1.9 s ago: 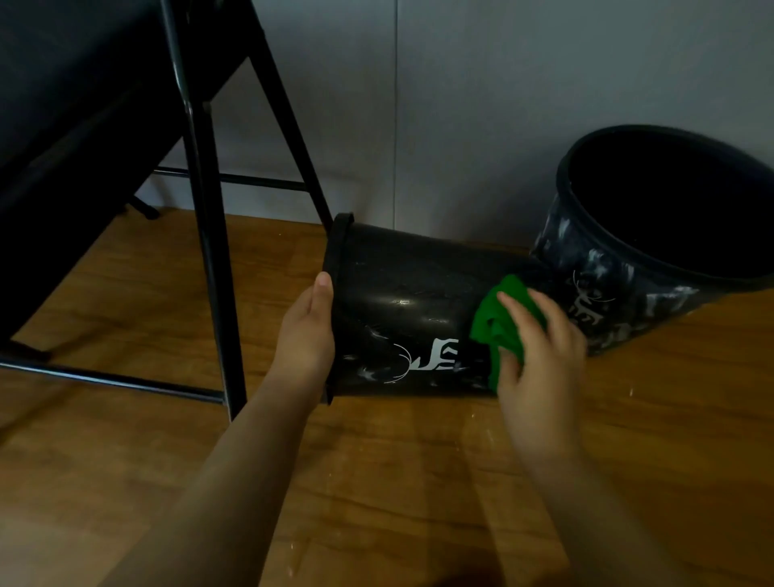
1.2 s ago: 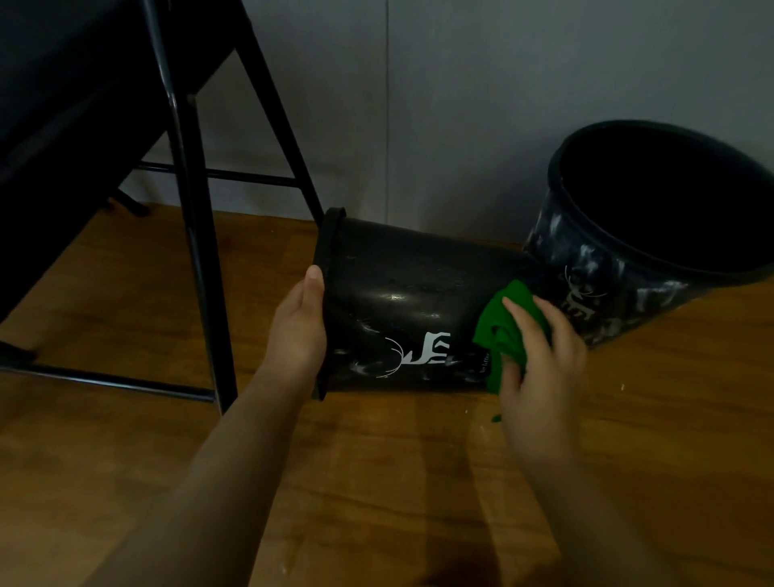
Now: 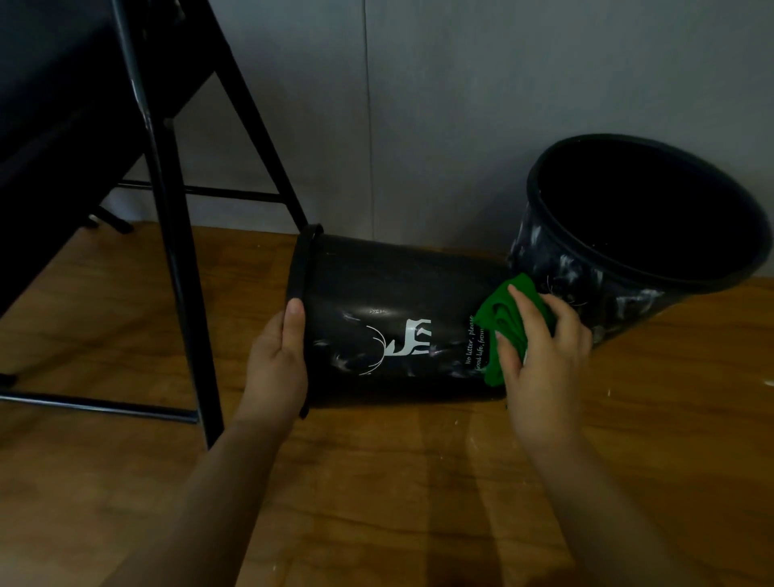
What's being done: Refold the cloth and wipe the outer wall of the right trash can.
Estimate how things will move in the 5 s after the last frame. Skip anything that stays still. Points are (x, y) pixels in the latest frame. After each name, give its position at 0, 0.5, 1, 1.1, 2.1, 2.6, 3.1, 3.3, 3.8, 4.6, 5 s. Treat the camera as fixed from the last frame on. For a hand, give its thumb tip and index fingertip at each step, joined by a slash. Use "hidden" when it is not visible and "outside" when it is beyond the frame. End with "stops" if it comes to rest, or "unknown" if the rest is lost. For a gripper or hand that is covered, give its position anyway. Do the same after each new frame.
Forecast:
green cloth: (508, 320) (507, 327) (472, 330) (493, 325) (482, 335) (480, 331) (508, 329) (457, 338) (478, 328) (469, 322) (447, 318)
left hand: (296, 301)/(326, 310) (291, 281)/(321, 296) (292, 281)/(323, 301) (293, 282)/(324, 302) (291, 281)/(323, 297) (295, 276)/(326, 301) (291, 301)/(327, 313) (285, 294)/(322, 313) (294, 292)/(330, 304) stops
right hand: (502, 340)/(519, 291) (494, 347)/(516, 297) (471, 362)/(476, 304) (490, 349)/(502, 294) (476, 364)/(487, 307) (473, 362)/(480, 304) (499, 345)/(522, 299) (453, 372)/(459, 311) (471, 355)/(486, 299) (461, 345)/(478, 292) (441, 344)/(455, 289)

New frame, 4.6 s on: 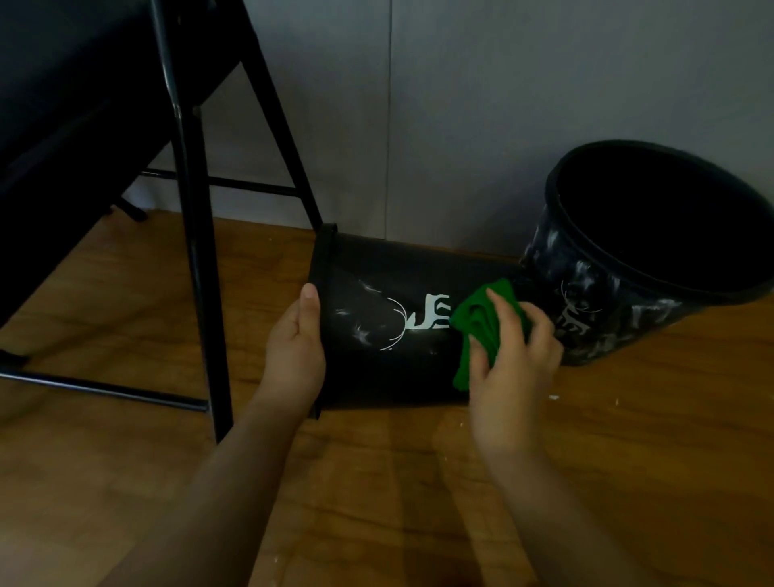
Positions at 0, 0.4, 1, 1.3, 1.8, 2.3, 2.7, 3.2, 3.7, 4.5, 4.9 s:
green cloth: (483, 324) (460, 318) (416, 327) (389, 325) (400, 322) (399, 298) (389, 288) (361, 301) (348, 343) (358, 346) (380, 342)
left hand: (306, 283)/(342, 299) (307, 284)/(341, 302) (306, 289)/(339, 313) (307, 289)/(341, 311) (311, 292)/(344, 320) (311, 292)/(349, 312) (309, 293)/(348, 308) (313, 291)/(357, 303) (313, 286)/(351, 305) stops
right hand: (473, 346)/(493, 294) (453, 345)/(470, 290) (426, 360)/(417, 298) (398, 363)/(384, 303) (410, 358)/(406, 294) (399, 325)/(409, 267) (390, 310)/(399, 257) (368, 335)/(358, 277) (373, 378)/(335, 325) (373, 388)/(346, 326) (383, 386)/(373, 317)

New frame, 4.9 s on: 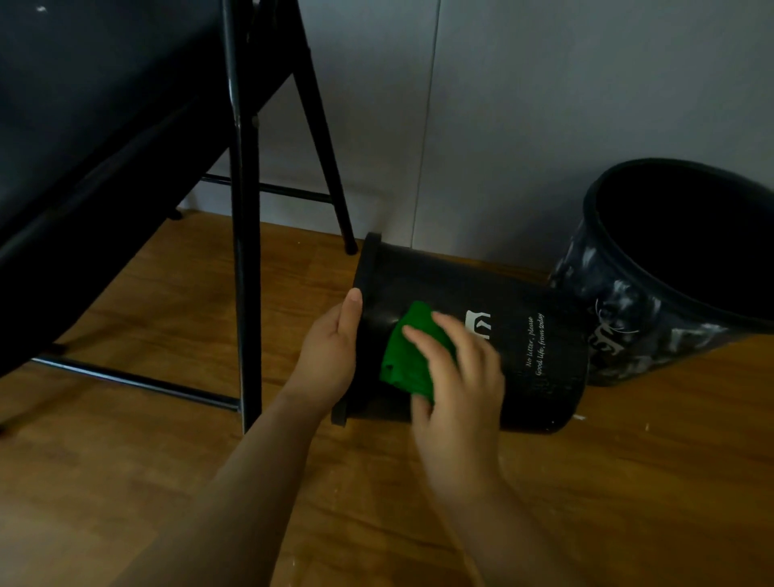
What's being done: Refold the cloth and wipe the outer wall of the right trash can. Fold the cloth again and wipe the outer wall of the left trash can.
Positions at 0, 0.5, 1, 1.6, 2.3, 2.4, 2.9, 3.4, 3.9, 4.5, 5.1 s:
green cloth: (412, 352) (415, 352) (502, 372) (636, 329) outside outside outside outside outside outside outside
black trash can with deer logo: (464, 340) (470, 339) (496, 341) hidden (686, 204) (674, 201) (640, 185) hidden hidden hidden hidden
left hand: (355, 288)/(381, 318) (359, 289)/(386, 312) (379, 300)/(393, 310) (446, 292)/(462, 295) (491, 336)/(473, 343) (488, 325)/(477, 326) (465, 282)/(458, 261) (540, 258)/(537, 193) outside outside outside
right hand: (413, 396)/(408, 327) (422, 393)/(411, 328) (491, 392)/(506, 334) (619, 294)/(623, 265) outside outside outside outside outside outside outside

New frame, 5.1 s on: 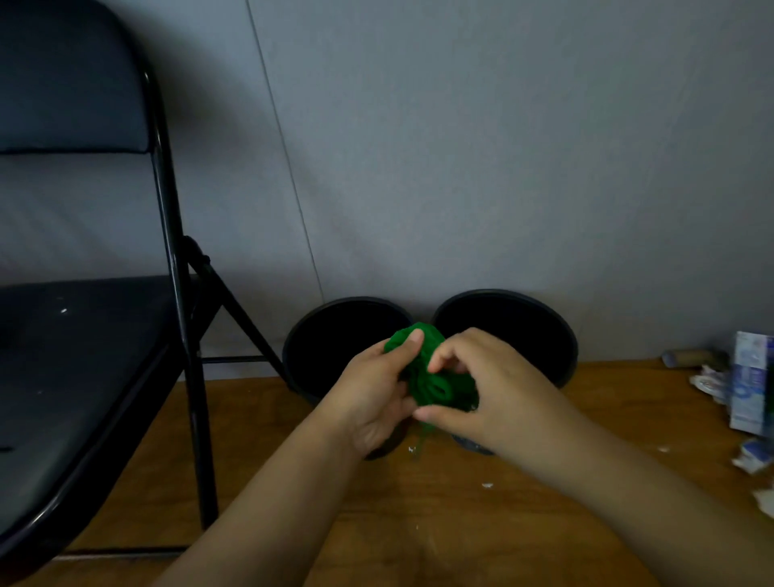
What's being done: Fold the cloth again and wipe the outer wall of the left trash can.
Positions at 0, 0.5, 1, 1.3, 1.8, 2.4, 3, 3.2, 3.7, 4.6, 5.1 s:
green cloth: (433, 369) (473, 387) (458, 423) (456, 424) (452, 370) (457, 360) (450, 361) (450, 359) (456, 370) (476, 326) (498, 348)
left hand: (423, 338)/(442, 342) (428, 378)/(433, 370) (462, 418)/(472, 402) (476, 380)/(488, 367) (408, 325)/(421, 325) (388, 330)/(387, 331) (401, 342)/(399, 319) (401, 331)/(397, 331) (395, 330)/(411, 346) (445, 333)/(476, 308) (470, 311)/(464, 305)
right hand: (409, 410)/(424, 372) (515, 304)/(510, 299) (469, 327)/(470, 316) (508, 294)/(477, 317) (512, 325)/(473, 330) (506, 323)/(519, 309) (490, 348)/(485, 340) (490, 339)/(487, 343) (494, 311)/(497, 330) (454, 321)/(473, 293) (494, 316)/(490, 311)

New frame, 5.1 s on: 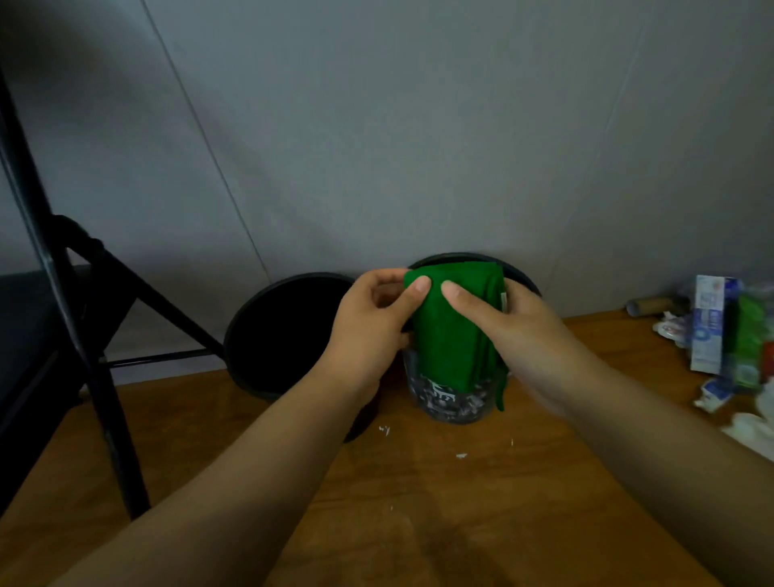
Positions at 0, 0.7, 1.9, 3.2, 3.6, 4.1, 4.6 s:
green cloth: (455, 321) (629, 332) (604, 381) (456, 376) (459, 378) (506, 371) (506, 374)
black trash can with white smears: (466, 336) (487, 325) (554, 389) (513, 403) stops
left hand: (421, 279)/(415, 274) (534, 327)/(509, 325) (480, 370)/(493, 364) (438, 381)/(449, 369) stops
right hand: (446, 283)/(444, 277) (625, 292)/(621, 297) (591, 363)/(595, 340) (466, 398)/(453, 359) (470, 401)/(455, 360) (509, 387)/(503, 344) (504, 389)/(506, 352)

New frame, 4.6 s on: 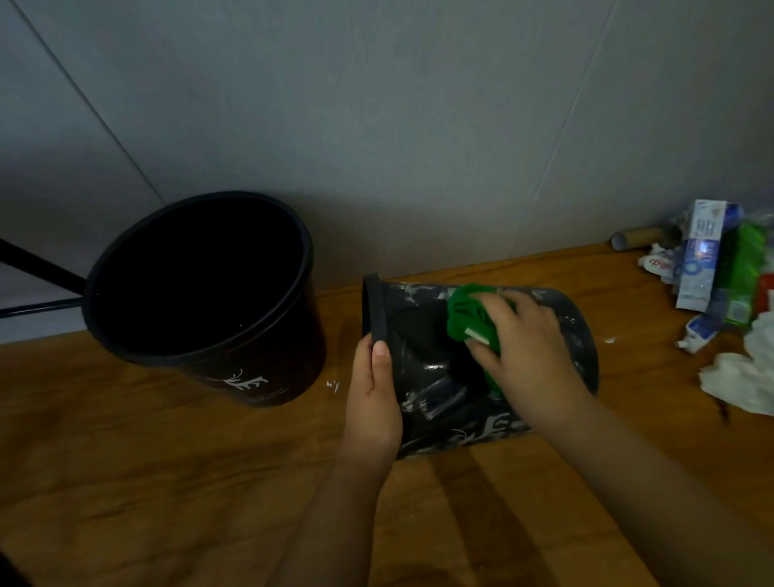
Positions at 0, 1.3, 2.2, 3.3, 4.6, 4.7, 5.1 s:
green cloth: (473, 320) (506, 322) (542, 323) (431, 355) (412, 358) (421, 351) (430, 352)
black trash can with white smears: (478, 364) (480, 366) (484, 366) (480, 357) (472, 347) stops
left hand: (381, 337)/(395, 323) (378, 334)/(391, 320) (378, 337)/(393, 323) (383, 322)/(415, 331) (381, 340)/(408, 339) stops
right hand: (470, 339)/(473, 291) (495, 347)/(515, 308) (538, 333)/(556, 295) (429, 398)/(429, 336) (421, 403)/(410, 341) (428, 395)/(419, 334) (439, 393)/(427, 333)

